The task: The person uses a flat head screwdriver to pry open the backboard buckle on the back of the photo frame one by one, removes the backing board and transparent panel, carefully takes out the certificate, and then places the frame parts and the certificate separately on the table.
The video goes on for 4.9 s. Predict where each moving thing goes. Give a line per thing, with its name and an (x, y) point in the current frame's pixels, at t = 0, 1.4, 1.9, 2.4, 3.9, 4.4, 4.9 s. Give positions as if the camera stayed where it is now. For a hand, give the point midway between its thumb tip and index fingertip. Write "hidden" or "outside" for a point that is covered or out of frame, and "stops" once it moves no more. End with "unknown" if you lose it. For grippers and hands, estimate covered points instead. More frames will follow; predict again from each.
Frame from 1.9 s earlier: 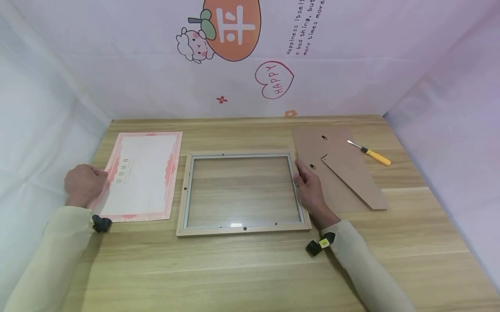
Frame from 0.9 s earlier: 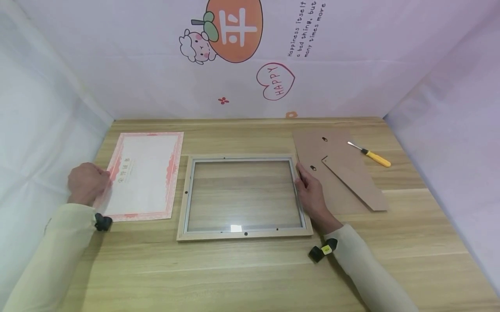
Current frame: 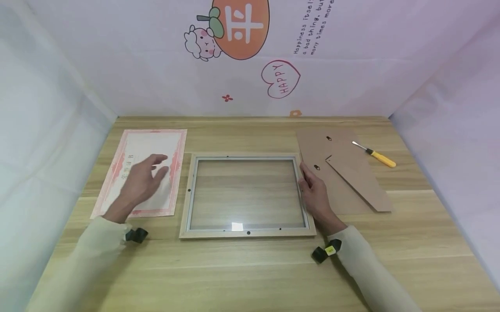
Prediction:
transparent panel: (248, 193) (248, 193) (248, 193) (246, 192) (247, 192) (247, 190) (247, 170)
left hand: (171, 163) (194, 179) (194, 179) unknown
right hand: (305, 170) (304, 170) (272, 196) (265, 211) (265, 218) (274, 212) (277, 178)

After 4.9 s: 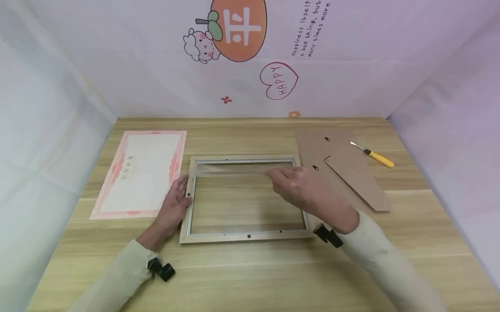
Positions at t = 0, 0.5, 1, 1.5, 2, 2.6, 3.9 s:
wooden photo frame: (246, 197) (246, 205) (246, 215) (246, 216) (244, 223) (243, 224) (245, 227)
transparent panel: (245, 170) (240, 157) (246, 132) (248, 131) (248, 133) (249, 138) (235, 145)
left hand: (195, 186) (192, 193) (192, 198) (191, 198) (190, 202) (189, 202) (189, 207)
right hand: (275, 178) (279, 146) (283, 102) (285, 101) (277, 102) (268, 104) (259, 123)

